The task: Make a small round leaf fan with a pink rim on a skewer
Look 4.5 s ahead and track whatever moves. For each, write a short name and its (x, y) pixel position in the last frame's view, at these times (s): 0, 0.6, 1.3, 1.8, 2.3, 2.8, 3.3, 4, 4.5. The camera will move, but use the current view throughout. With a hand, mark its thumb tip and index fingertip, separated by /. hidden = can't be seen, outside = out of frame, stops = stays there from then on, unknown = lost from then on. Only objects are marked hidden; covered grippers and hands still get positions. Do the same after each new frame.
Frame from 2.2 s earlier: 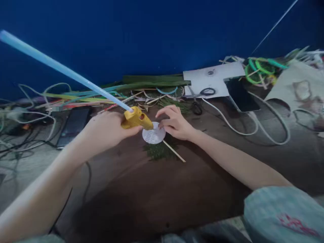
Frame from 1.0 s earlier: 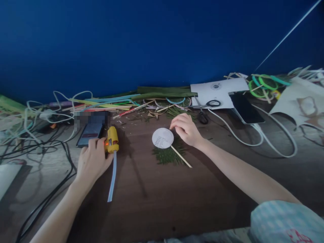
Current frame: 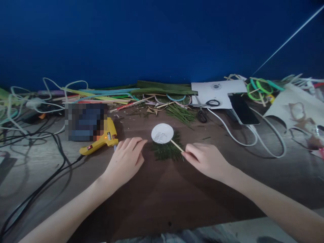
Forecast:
round paper and leaf disc on a skewer: (163, 134) (168, 145) (168, 146) (168, 145) stops
right hand: (184, 153)/(190, 157) (198, 154)/(207, 163) (197, 153)/(206, 162) (196, 154)/(204, 160) (193, 152)/(202, 157) (192, 153)/(201, 156) (190, 155)/(201, 155) (190, 154)/(201, 156) (173, 148)/(167, 137)

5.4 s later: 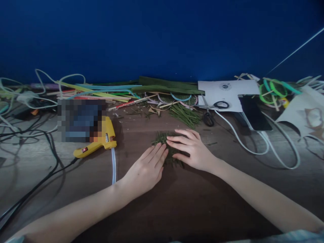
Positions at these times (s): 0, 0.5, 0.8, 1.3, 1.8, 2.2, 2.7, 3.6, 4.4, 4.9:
left hand: (162, 166)/(168, 152) (161, 166)/(167, 151) (161, 167)/(167, 151) (163, 170)/(171, 154) (164, 174)/(171, 154) (164, 173)/(171, 153) stops

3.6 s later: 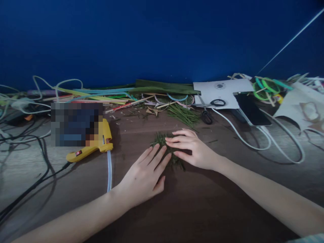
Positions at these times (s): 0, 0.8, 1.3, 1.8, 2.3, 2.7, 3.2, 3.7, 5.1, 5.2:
round paper and leaf disc on a skewer: (167, 148) (167, 147) (167, 147) (167, 147) (167, 147) (165, 146) (168, 129) (182, 99) (191, 94) (193, 93)
woven green leaf mat: (168, 148) (168, 148) (168, 148) (168, 148) (168, 148) (165, 147) (168, 130) (182, 99) (192, 94) (194, 94)
left hand: (163, 175)/(171, 156) (164, 175)/(170, 155) (163, 173)/(170, 154) (163, 172)/(171, 155) (163, 171)/(171, 155) (163, 170)/(169, 151) (146, 147)/(145, 124) (163, 156)/(163, 137) (173, 126)/(176, 129) (172, 125)/(175, 128)
right hand: (175, 152)/(165, 144) (174, 151)/(165, 143) (175, 150)/(166, 143) (175, 150)/(166, 143) (179, 146)/(169, 141) (182, 150)/(188, 152) (190, 136)/(194, 142) (192, 116)/(189, 127) (199, 113)/(193, 122) (200, 112)/(194, 122)

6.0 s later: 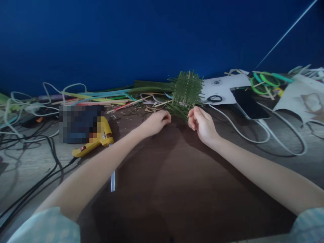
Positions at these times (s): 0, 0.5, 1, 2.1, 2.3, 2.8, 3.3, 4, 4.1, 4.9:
woven green leaf mat: (188, 89) (187, 89) (187, 89) (147, 145) (147, 145) (147, 146) (147, 145) (147, 146) (146, 145) (143, 152)
left hand: (168, 121)/(169, 122) (172, 123)/(173, 125) (171, 122)/(173, 124) (175, 122)/(177, 119) (174, 122)/(175, 119) (170, 123)/(171, 126) (171, 122)/(171, 124) (171, 122)/(172, 125) (170, 123)/(172, 125) (155, 113)/(161, 111)
right hand: (195, 106)/(190, 116) (195, 106)/(190, 117) (195, 106)/(190, 117) (174, 145)/(176, 154) (174, 145)/(177, 154) (173, 145)/(177, 153) (172, 145)/(176, 154) (173, 145)/(176, 154) (173, 145)/(176, 153) (171, 149)/(178, 156)

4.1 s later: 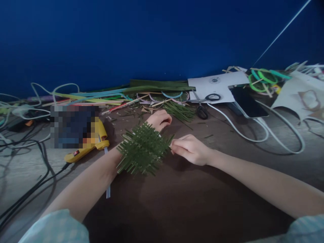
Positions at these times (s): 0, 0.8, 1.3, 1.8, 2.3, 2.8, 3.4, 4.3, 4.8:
woven green leaf mat: (143, 148) (141, 156) (142, 155) (143, 155) (165, 108) (164, 110) stops
left hand: (168, 124)/(170, 126) (152, 114)/(159, 112) (161, 119)/(159, 119) (161, 114)/(159, 114) (121, 100)/(126, 106) (126, 107)/(128, 114) (123, 121)/(124, 121) (114, 107)/(119, 106) (112, 125)/(112, 126)
right hand: (171, 147)/(175, 156) (169, 152)/(177, 158) (169, 151)/(177, 158) (169, 151)/(177, 158) (180, 124)/(179, 136) stops

